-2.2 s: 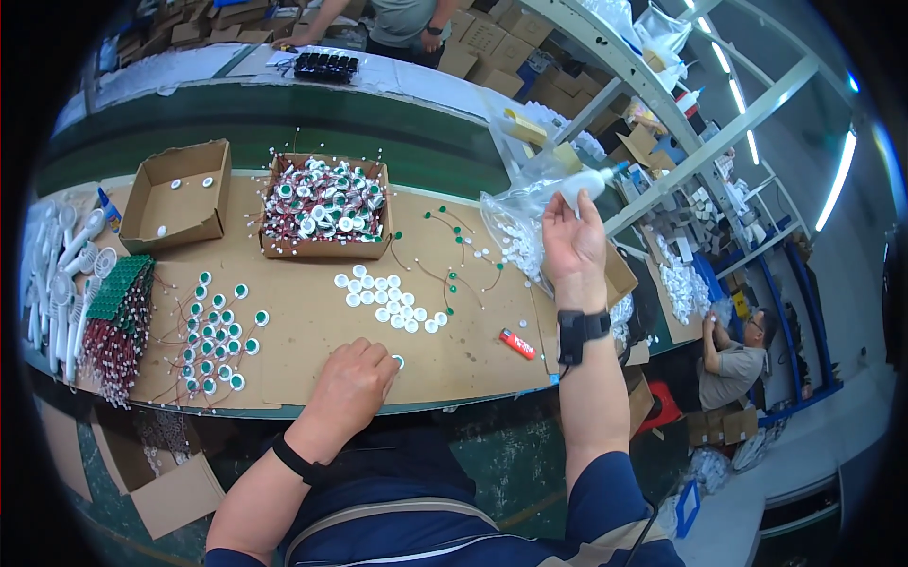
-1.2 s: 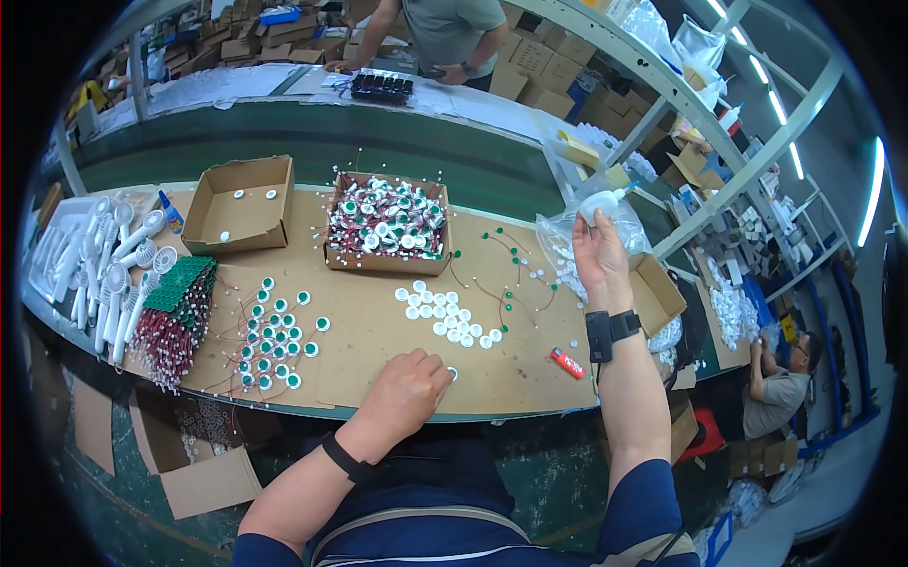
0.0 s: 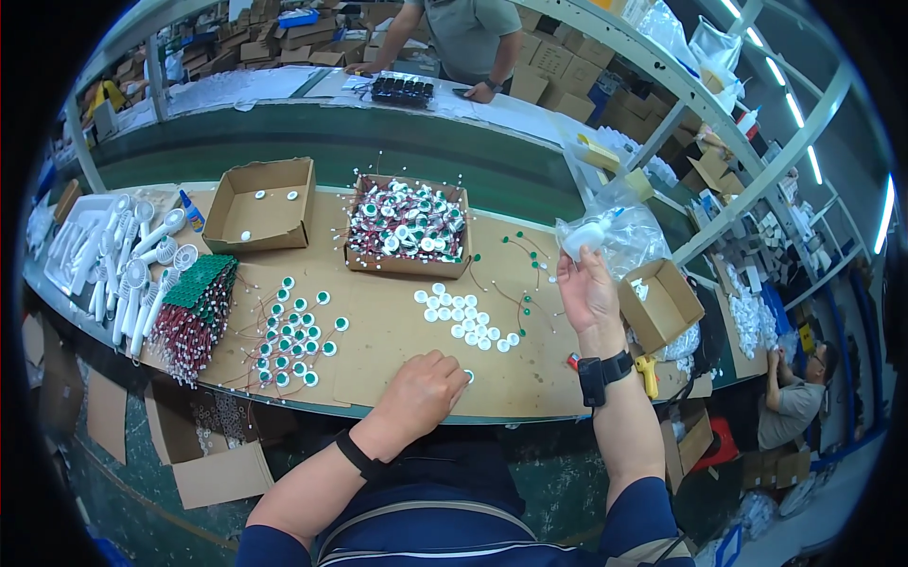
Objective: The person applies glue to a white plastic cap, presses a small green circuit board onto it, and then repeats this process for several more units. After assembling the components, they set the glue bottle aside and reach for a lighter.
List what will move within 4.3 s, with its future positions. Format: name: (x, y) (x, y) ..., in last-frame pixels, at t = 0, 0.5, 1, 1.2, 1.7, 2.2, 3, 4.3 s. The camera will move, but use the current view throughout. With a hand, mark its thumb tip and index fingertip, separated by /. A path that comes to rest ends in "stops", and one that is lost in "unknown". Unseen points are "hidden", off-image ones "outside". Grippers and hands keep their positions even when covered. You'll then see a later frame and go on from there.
white glue bottle with blue nozzle: (585, 238) (573, 244) (564, 255) (571, 269) (559, 272) (575, 280) (587, 284) (592, 291)
right hand: (584, 247)/(586, 234) (571, 253)/(572, 240) (560, 264)/(561, 250) (565, 278)/(567, 265) (551, 284)/(552, 273) (572, 288)/(570, 277) (585, 289)/(584, 277) (591, 297)/(590, 285)

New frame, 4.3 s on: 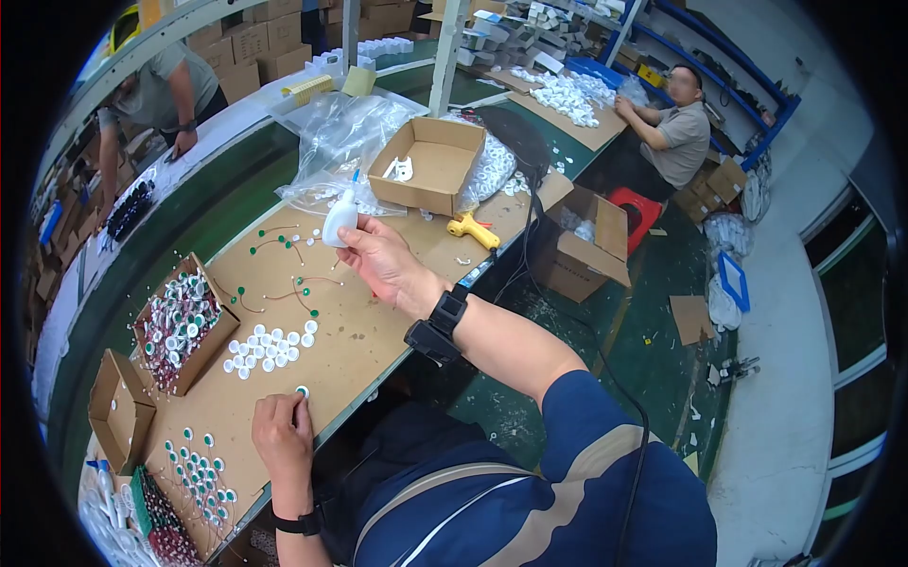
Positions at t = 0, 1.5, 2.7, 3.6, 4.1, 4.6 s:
white glue bottle with blue nozzle: (340, 220) (305, 200) (318, 192) (311, 200) (309, 205) (307, 211)
right hand: (340, 228)/(337, 216) (317, 203)/(295, 200) (322, 200)/(297, 187) (317, 210)/(292, 198) unknown

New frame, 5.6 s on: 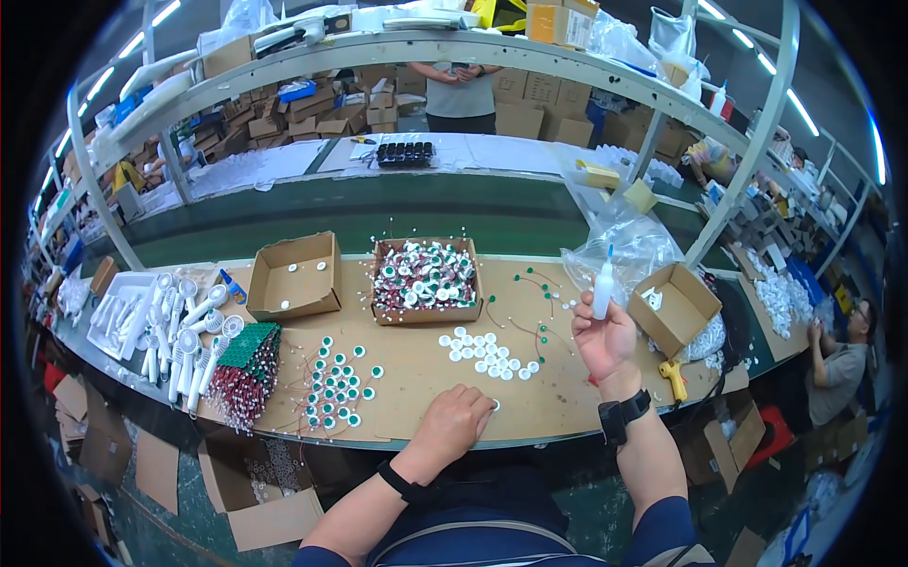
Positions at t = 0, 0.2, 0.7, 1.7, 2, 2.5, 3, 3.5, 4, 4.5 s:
white glue bottle with blue nozzle: (603, 291) (608, 296) (614, 306) (612, 325) (608, 327) (604, 330) (606, 327) (637, 312) (599, 323) (601, 325)
right hand: (606, 295)/(591, 277) (612, 298)/(598, 281) (616, 310)/(604, 293) (613, 328)/(602, 318) (609, 332)/(597, 316) (606, 333)/(596, 323) (611, 335)/(597, 324) (624, 319)/(628, 308) (591, 332)/(602, 324) (703, 220)/(707, 206)

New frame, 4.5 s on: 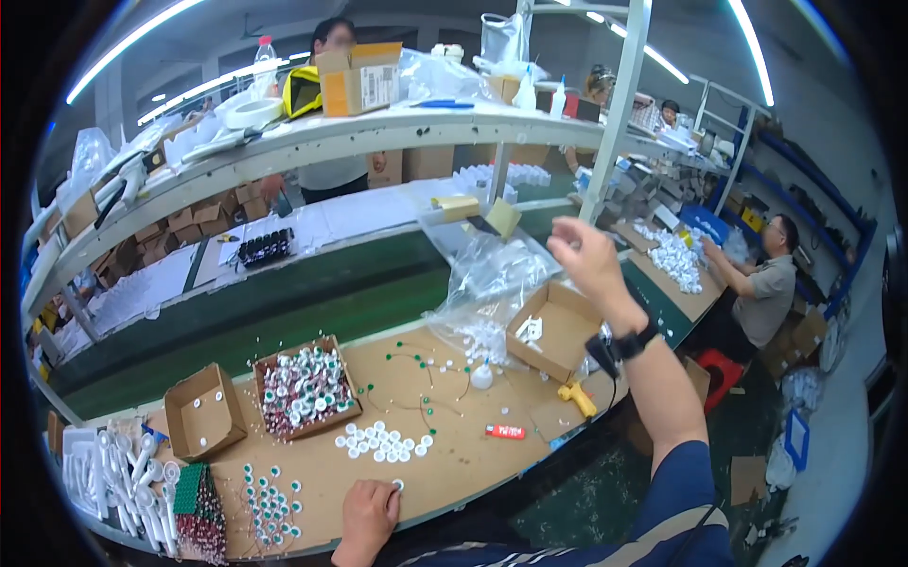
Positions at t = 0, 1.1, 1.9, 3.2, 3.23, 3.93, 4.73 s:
white glue bottle with blue nozzle: (559, 99) (558, 95) (562, 176) (546, 187) (557, 175) (585, 104) (581, 103)
right hand: (552, 244)/(556, 224) (556, 100)/(551, 92) (577, 177)/(550, 146) (537, 178)/(534, 175) (547, 164)/(546, 161) (573, 107)/(588, 104) (515, 90)/(538, 93)

